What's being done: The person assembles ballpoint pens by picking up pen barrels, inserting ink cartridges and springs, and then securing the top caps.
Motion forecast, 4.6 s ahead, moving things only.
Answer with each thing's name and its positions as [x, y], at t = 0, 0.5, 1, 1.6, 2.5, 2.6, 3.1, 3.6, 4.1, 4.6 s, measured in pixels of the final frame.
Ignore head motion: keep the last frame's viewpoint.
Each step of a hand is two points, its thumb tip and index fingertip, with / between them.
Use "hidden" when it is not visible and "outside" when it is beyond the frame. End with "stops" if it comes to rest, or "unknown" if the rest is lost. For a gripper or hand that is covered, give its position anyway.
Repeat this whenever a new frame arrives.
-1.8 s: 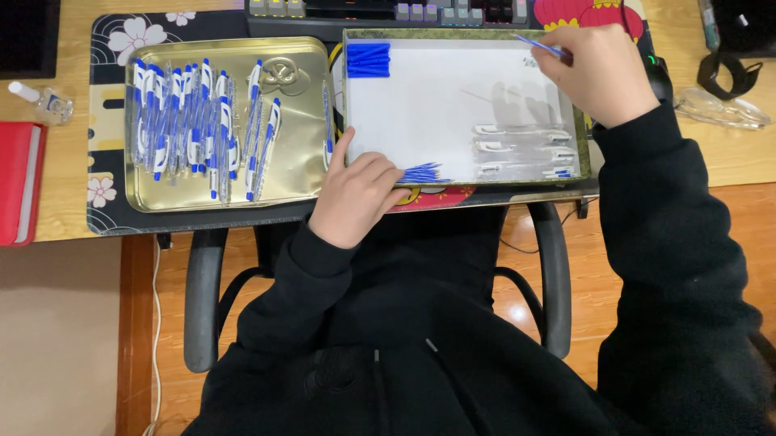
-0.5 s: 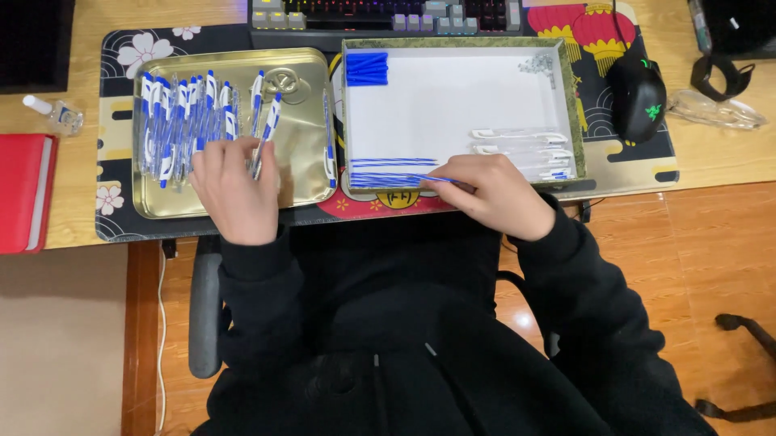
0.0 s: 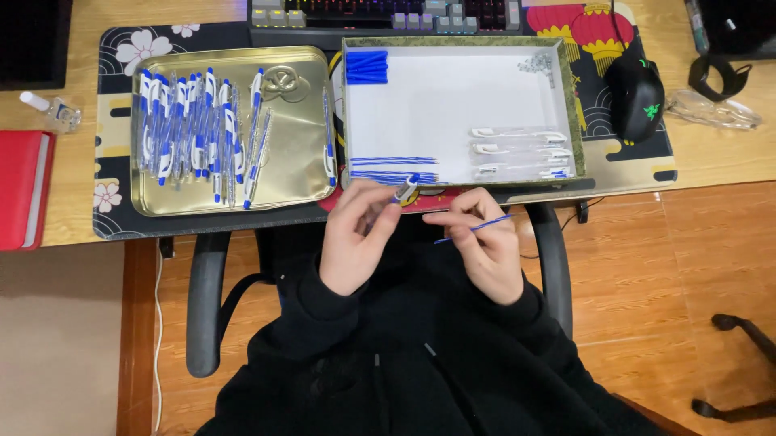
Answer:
blue ink refill: [474, 229] [464, 257] [469, 238] [520, 216] [480, 94] [436, 72] [381, 33] [399, 31] [432, 203] [534, 167]
clear pen barrel with white clip: [404, 193] [408, 203] [420, 215] [425, 224] [452, 238] [453, 236] [443, 231] [436, 226] [399, 209] [457, 189]
blue pen plunger: [415, 178] [385, 185] [406, 196] [426, 208] [427, 104] [404, 86] [361, 57] [362, 62] hidden hidden
blue ink refill: hidden hidden hidden hidden hidden hidden hidden hidden [405, 213] [446, 193]
left hand: [397, 206]/[400, 190] [411, 212]/[416, 196] [422, 219]/[416, 201] [430, 230]/[428, 210] [444, 246]/[454, 234] [443, 246]/[454, 233] [432, 242]/[442, 228] [427, 238]/[437, 219] [385, 201]/[393, 183] [406, 219]/[424, 213]
right hand: [453, 220]/[427, 210] [433, 234]/[419, 218] [438, 218]/[431, 209] [490, 205]/[463, 190] [446, 108]/[447, 104] [423, 85]/[422, 80] [375, 48]/[382, 49] [393, 40]/[393, 37] [420, 206]/[414, 200] [473, 188]/[466, 178]

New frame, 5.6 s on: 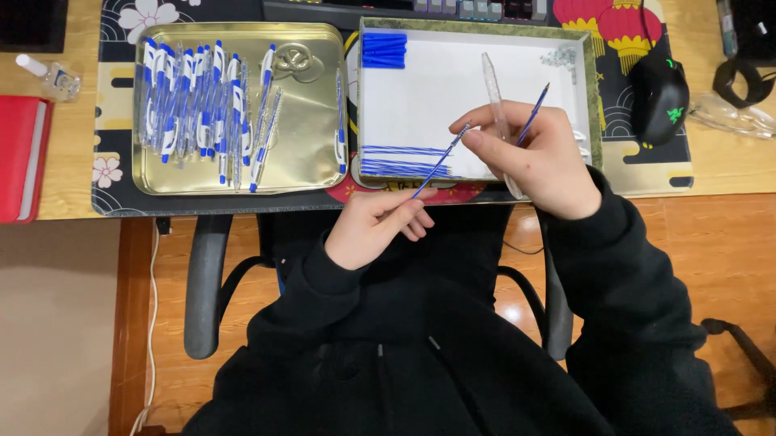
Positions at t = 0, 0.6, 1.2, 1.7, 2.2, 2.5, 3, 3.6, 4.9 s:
blue ink refill: [531, 117] [648, 31] [571, 33] [591, 24] [573, 95] [575, 127] [550, 138] [535, 137] [401, 145]
clear pen barrel with white clip: [500, 121] [627, 46] [576, 28] [596, 17] [554, 100] [542, 142] [535, 155] hidden hidden
blue ink refill: [438, 166] [405, 151] [405, 152] [405, 152] [405, 152] [405, 152] [405, 152] [405, 152] hidden
small metal spring: [461, 134] [578, 43] [559, 55] hidden hidden hidden hidden hidden hidden
left hand: [417, 206]/[433, 192] [375, 169]/[374, 150] [377, 161]/[379, 151] [381, 164]/[382, 150] [384, 168]/[388, 155] [384, 167]/[387, 154] [286, 135]/[293, 126] [360, 157]/[358, 143] [337, 155]/[339, 138]
right hand: [464, 134]/[458, 129] [589, 37]/[590, 45] [572, 38]/[587, 54] [584, 25]/[615, 54] [555, 119]/[552, 95] [554, 152]/[550, 145] [544, 166]/[540, 160] [513, 148]/[511, 137] [399, 158]/[400, 154]

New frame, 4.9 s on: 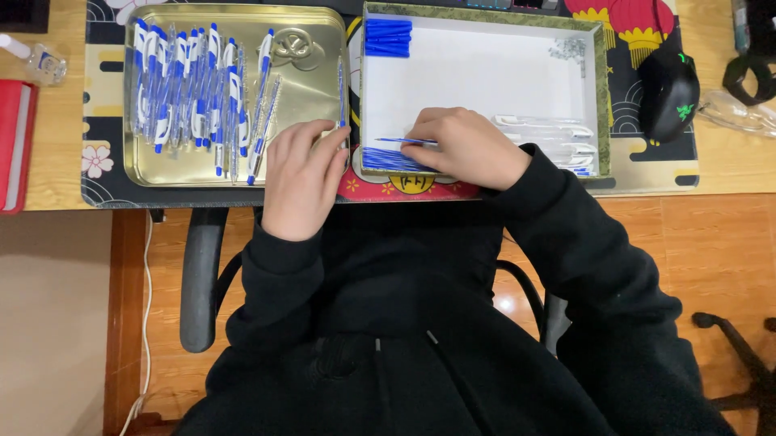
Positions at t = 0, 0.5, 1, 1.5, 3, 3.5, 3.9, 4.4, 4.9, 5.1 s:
blue ink refill: [407, 140] [453, 124] [530, 174] [463, 237] [519, 180] [541, 195] [448, 67] outside outside outside
clear pen barrel with white clip: [342, 97] [331, 115] [322, 121] [422, 199] [435, 203] [439, 232] [444, 216] stops
blue pen plunger: hidden hidden [264, 169] [365, 178] [427, 192] [475, 191] [421, 64] [382, 18] [385, 23] [387, 24]
left hand: [340, 149]/[343, 132] [326, 146]/[309, 144] [299, 145]/[286, 138] [393, 185]/[391, 167] [432, 208]/[425, 186] [443, 219]/[452, 207] stops
right hand: [405, 153]/[406, 149] [441, 131]/[435, 131] [516, 164]/[493, 137] [432, 223]/[412, 200] [478, 176]/[445, 180] [483, 165]/[468, 171] [434, 65]/[435, 56] [401, 1]/[404, 16] outside [425, 6]/[421, 18]

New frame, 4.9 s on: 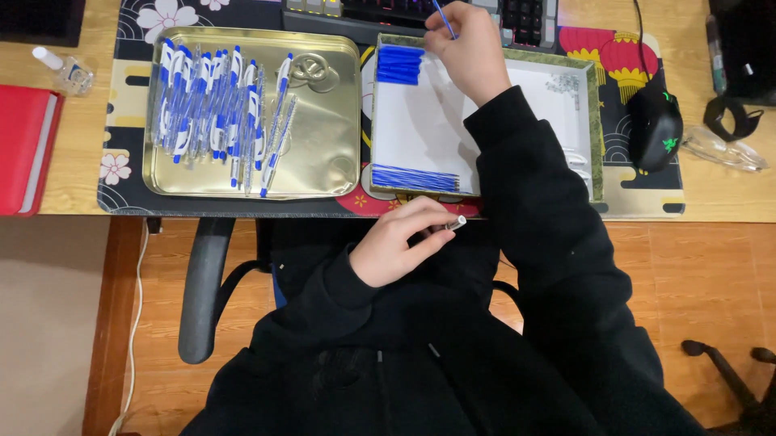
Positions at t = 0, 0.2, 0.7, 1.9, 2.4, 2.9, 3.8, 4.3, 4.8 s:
blue ink refill: [444, 19] [446, 26] [475, 151] [655, 105] [586, 117] [604, 65] [587, 80] [564, 140] [563, 102]
clear pen barrel with white clip: [453, 225] [454, 226] [426, 212] [585, 95] [548, 117] [594, 51] [577, 56] [546, 157] [543, 165]
blue ink refill: hidden hidden [431, 218] [441, 150] [439, 148] [425, 173] hidden hidden hidden
small metal spring: hidden hidden hidden [479, 126] [515, 112] [577, 80] hidden hidden hidden
left hand: [450, 233]/[459, 220] [451, 235]/[461, 220] [420, 206]/[418, 178] [403, 184]/[405, 176] [393, 179]/[394, 168] [375, 175]/[377, 163] [384, 177]/[389, 163] stops
right hand: [429, 33]/[429, 31] [439, 39]/[434, 50] [453, 149]/[443, 163] [602, 79]/[577, 84] [528, 103]/[519, 105] [591, 69]/[604, 91] [595, 80]/[595, 70] [547, 161]/[550, 150] [563, 118]/[572, 103]

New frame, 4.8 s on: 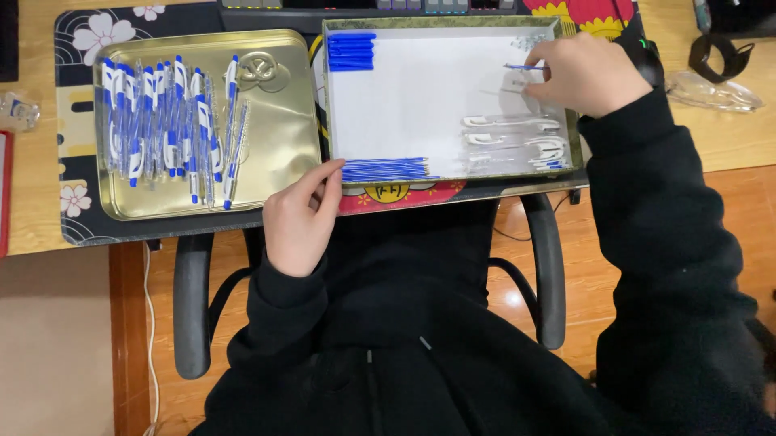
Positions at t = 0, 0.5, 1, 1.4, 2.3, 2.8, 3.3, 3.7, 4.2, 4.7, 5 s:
blue ink refill: [526, 68] [520, 44] [548, 41] [558, 55] [477, 270] [464, 277] [477, 249] [489, 244] [452, 243] [507, 151] [419, 33]
clear pen barrel with white clip: [236, 155] [236, 155] [236, 155] [233, 147] [407, 249] [411, 244] [414, 260] [421, 266] [421, 252] [439, 252] [436, 249]
blue pen plunger: [227, 205] [227, 205] hidden hidden [367, 244] [363, 233] [389, 274] [390, 252] [437, 242] [458, 135] [388, 44]
left hand: [336, 176]/[341, 162] [335, 177]/[340, 163] [259, 158]/[262, 145] [234, 158]/[223, 148] [410, 232]/[410, 211] [411, 230]/[406, 212] [423, 251]/[420, 236] [429, 258]/[428, 238] [434, 244]/[431, 232] [447, 255]/[452, 234] [442, 254]/[449, 230]
right hand: [528, 84]/[537, 67] [525, 43]/[541, 37] [548, 43]/[557, 47] [545, 59]/[551, 86] [455, 251]/[437, 239] [431, 253]/[413, 241] [455, 245]/[433, 247] [479, 239]/[447, 241] [438, 242]/[433, 233] [463, 145]/[479, 136] [407, 47]/[406, 44]

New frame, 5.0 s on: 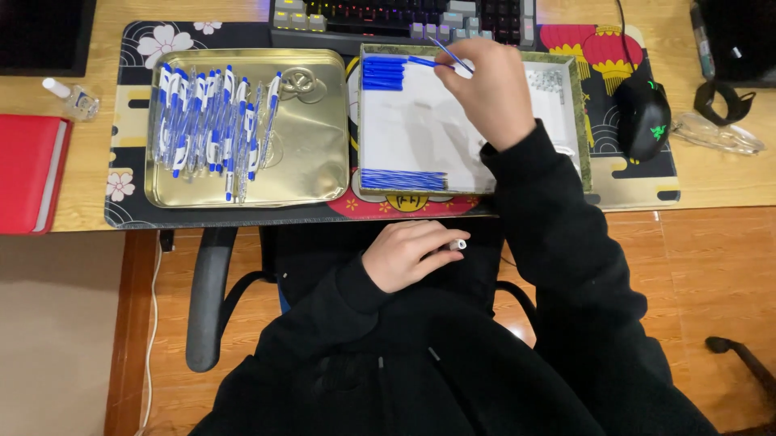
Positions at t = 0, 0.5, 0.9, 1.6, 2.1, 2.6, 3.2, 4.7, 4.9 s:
blue ink refill: [452, 56] [382, 43] [443, 49] [482, 218] [520, 148] [535, 131] [613, 100] [570, 125] [554, 134]
clear pen barrel with white clip: [457, 245] [449, 239] [442, 243] [437, 204] [472, 157] [520, 131] [601, 92] [547, 123] [535, 151]
blue pen plunger: [424, 63] [378, 60] [381, 62] hidden hidden hidden hidden hidden hidden
blue ink refill: hidden hidden hidden [443, 209] [449, 186] [438, 175] [426, 169] [409, 172] hidden
small metal spring: hidden hidden hidden hidden hidden [457, 151] [538, 109] hidden hidden
left hand: [459, 256]/[467, 234] [450, 251]/[457, 225] [446, 246]/[448, 232] [394, 194]/[401, 173] [429, 217]/[433, 207] [417, 207]/[419, 196] [387, 188]/[387, 173] stops
right hand: [440, 67]/[439, 65] [377, 63]/[386, 54] [428, 59]/[431, 71] [461, 222]/[445, 195] [473, 159]/[473, 147] [508, 127]/[492, 124] [556, 100]/[552, 96] [551, 143]/[555, 121] [542, 158]/[542, 150]

